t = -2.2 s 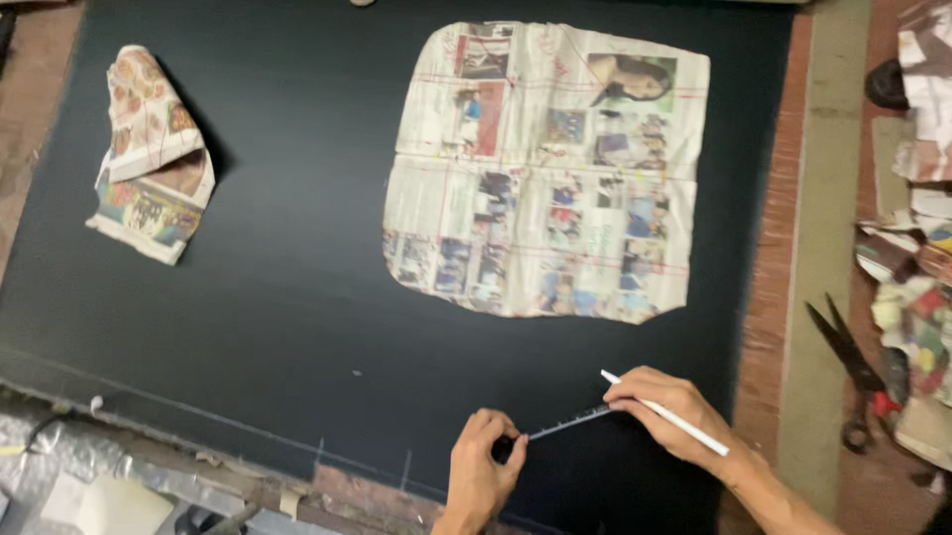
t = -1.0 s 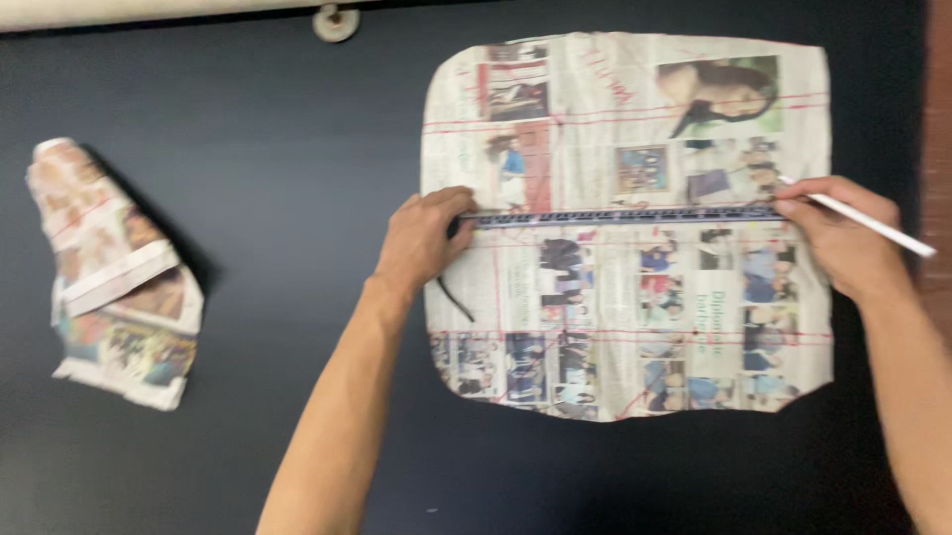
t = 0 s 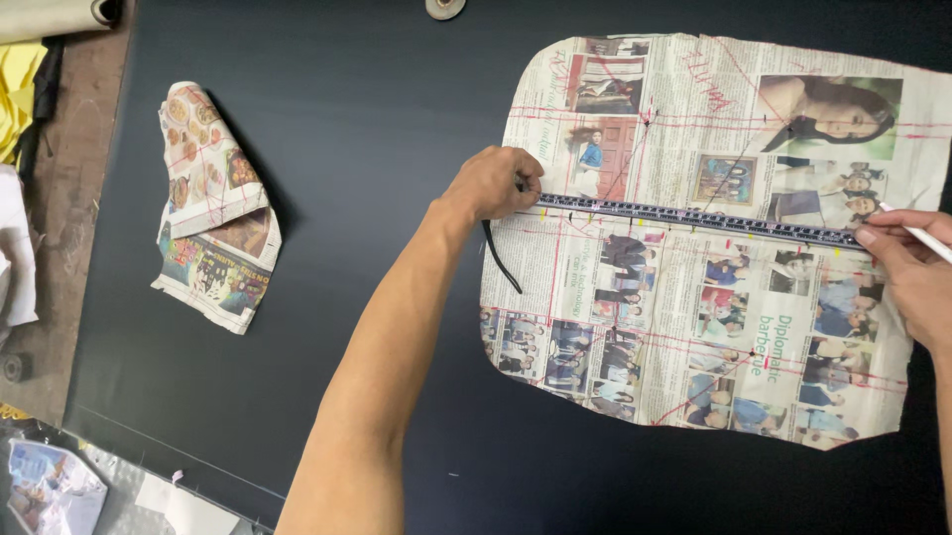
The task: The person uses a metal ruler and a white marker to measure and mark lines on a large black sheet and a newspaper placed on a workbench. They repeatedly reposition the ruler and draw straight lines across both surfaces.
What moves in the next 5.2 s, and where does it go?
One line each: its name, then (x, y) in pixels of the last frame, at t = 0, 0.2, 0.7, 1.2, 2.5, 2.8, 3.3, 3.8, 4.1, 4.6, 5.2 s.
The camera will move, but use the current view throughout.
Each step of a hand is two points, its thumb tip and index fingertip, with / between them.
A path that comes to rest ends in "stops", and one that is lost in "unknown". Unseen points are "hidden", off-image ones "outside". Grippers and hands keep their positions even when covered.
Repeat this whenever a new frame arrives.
metal tape measure: (687, 217) (686, 213) (682, 206) (683, 189) (695, 199) (661, 246) (438, 420) (458, 375) (450, 368) (455, 360) (458, 360)
white marker pen: (922, 236) (925, 232) (935, 236) outside (775, 263) (739, 287) (654, 430) (673, 469) (696, 503) (696, 498) (702, 492)
large flat newspaper pattern: (707, 233) (707, 233) (707, 233) (707, 233) (719, 215) (697, 240) (702, 252) (716, 273) (740, 305) stops
left hand: (528, 195)/(535, 182) (528, 195)/(533, 185) (527, 194)/(524, 194) (526, 188)/(522, 187) (538, 197)/(538, 194) (547, 272)/(545, 274) (426, 527)/(425, 534) (434, 470)/(431, 471) (434, 460)/(430, 467) (438, 458)/(433, 468) (444, 456)/(437, 467)
right hand: (864, 237)/(878, 232) (863, 229)/(875, 226) (855, 215)/(866, 208) (880, 197)/(891, 185) (742, 249)/(743, 223) (706, 277)/(712, 244) (618, 422)/(614, 380) (638, 459)/(637, 420) (661, 489)/(658, 449) (660, 486)/(659, 448) (668, 482)/(666, 442)

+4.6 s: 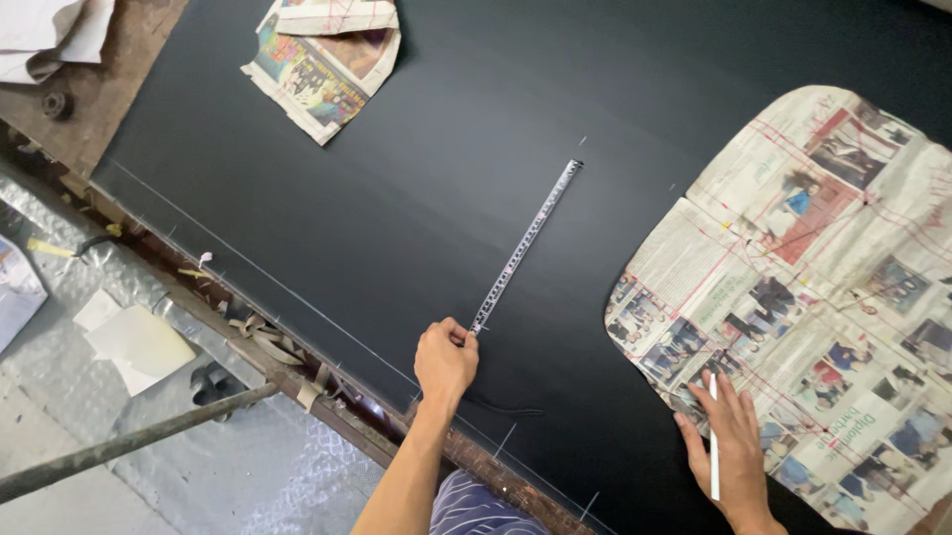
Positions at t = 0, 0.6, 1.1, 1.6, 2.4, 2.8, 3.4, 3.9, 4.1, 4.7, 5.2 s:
white marker pen: (714, 435) (719, 433) (720, 433) (710, 418) (556, 368) (519, 334) (526, 336) (529, 336) (528, 335) (528, 339) (544, 345)
right hand: (681, 418)/(695, 387) (687, 417)/(701, 385) (688, 418)/(701, 381) (676, 396)/(687, 368) (537, 351)/(528, 330) (501, 321)/(490, 299) (518, 329)/(500, 303) (521, 328)/(505, 304) (521, 330)/(506, 305) (521, 333)/(504, 308) (525, 324)/(518, 302)

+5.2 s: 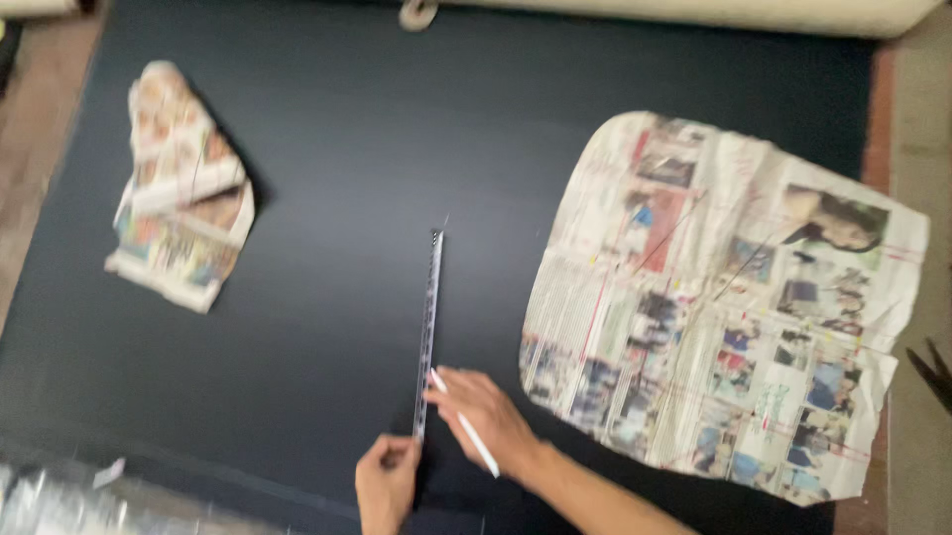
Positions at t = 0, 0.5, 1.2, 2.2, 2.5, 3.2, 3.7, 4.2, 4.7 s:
metal tape measure: (427, 345) (666, 284) (711, 276) (687, 262) (688, 262) (391, 338) (370, 340) stops
white marker pen: (464, 424) (788, 407) (832, 432) (800, 400) (804, 396) (809, 435) (414, 372) (403, 373) (406, 377)
left hand: (416, 442)/(413, 446) (545, 284)/(537, 279) (593, 241)/(591, 235) (567, 243)/(564, 240) (566, 243)/(563, 240) (344, 425)/(330, 436) (346, 434)/(332, 451) stops
right hand: (441, 409)/(426, 390) (773, 366)/(774, 345) (818, 409)/(841, 385) (786, 379)/(799, 354) (789, 374)/(801, 349) (776, 358)/(773, 344) (389, 366)/(372, 351) (388, 371)/(365, 354) (392, 374)/(364, 358)

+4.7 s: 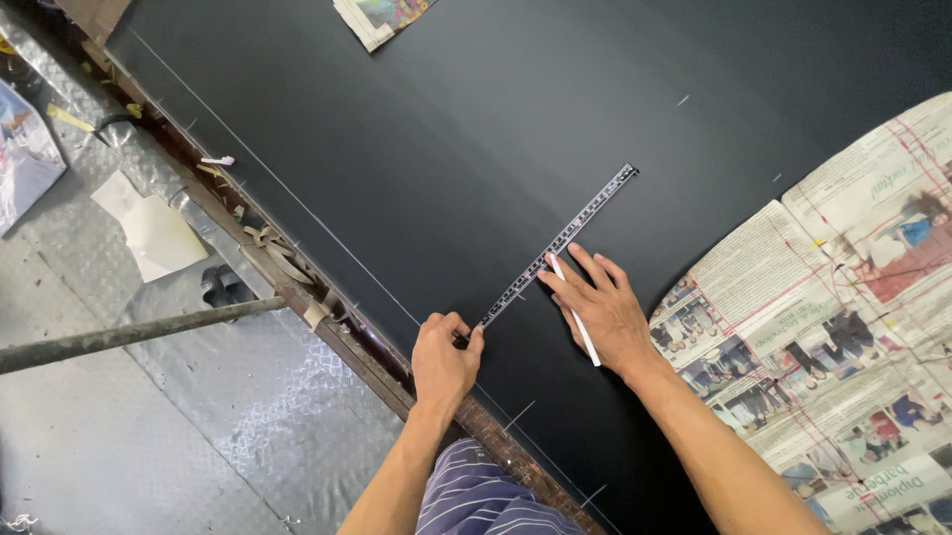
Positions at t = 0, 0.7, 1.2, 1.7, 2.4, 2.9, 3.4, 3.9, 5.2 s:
metal tape measure: (550, 254) (552, 255) (553, 262) (551, 265) (551, 266) (551, 270) (552, 269) (549, 265) (557, 274)
white marker pen: (574, 311) (725, 204) (719, 197) (711, 198) (705, 194) (691, 234) (668, 251) (655, 240) (615, 288)
right hand: (559, 299)/(543, 271) (683, 186)/(668, 182) (677, 189)/(669, 183) (668, 190)/(667, 187) (669, 190)/(665, 185) (650, 222)/(644, 211) (630, 242)/(626, 233) (623, 234)/(619, 228) (576, 279)/(574, 270)

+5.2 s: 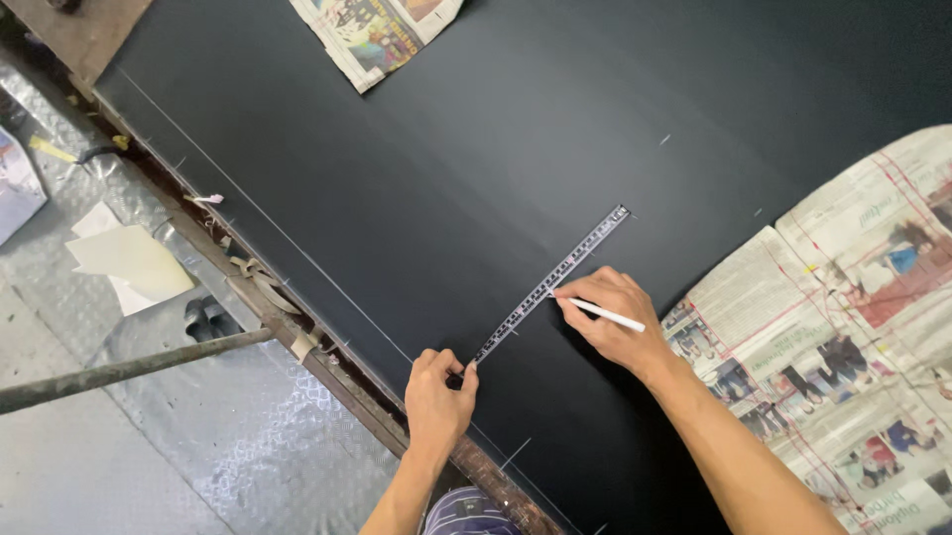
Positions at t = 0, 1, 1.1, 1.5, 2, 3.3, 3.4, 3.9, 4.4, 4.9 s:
metal tape measure: (540, 293) outside outside outside outside outside outside outside outside outside
white marker pen: (598, 311) (889, 431) (940, 377) outside outside outside outside outside outside outside
large flat newspaper pattern: (848, 334) (884, 261) (846, 243) (772, 325) stops
left hand: (474, 365)/(456, 375) outside outside outside outside outside outside outside outside outside
right hand: (558, 303)/(556, 292) (840, 413)/(879, 383) (899, 365)/(897, 333) outside outside outside outside outside outside outside

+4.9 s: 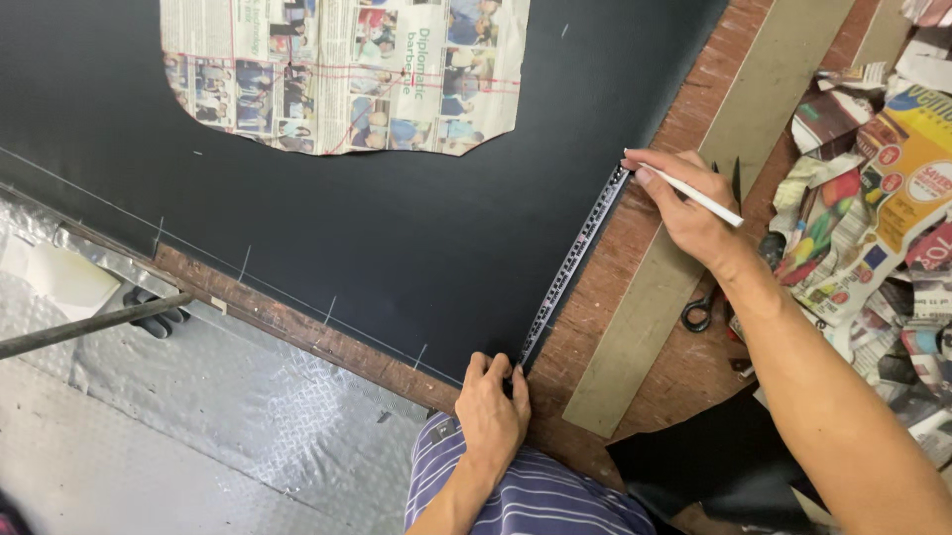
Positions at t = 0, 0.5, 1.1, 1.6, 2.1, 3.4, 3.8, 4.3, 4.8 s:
white marker pen: (684, 189) (680, 187) (693, 184) (681, 184) (689, 182) (694, 203) (663, 232) (658, 233) (653, 237)
right hand: (637, 173)/(627, 151) (637, 173)/(626, 153) (646, 181)/(641, 172) (641, 180)/(635, 166) (643, 180)/(636, 169) (642, 200)/(635, 190) (616, 236)/(609, 223) stops

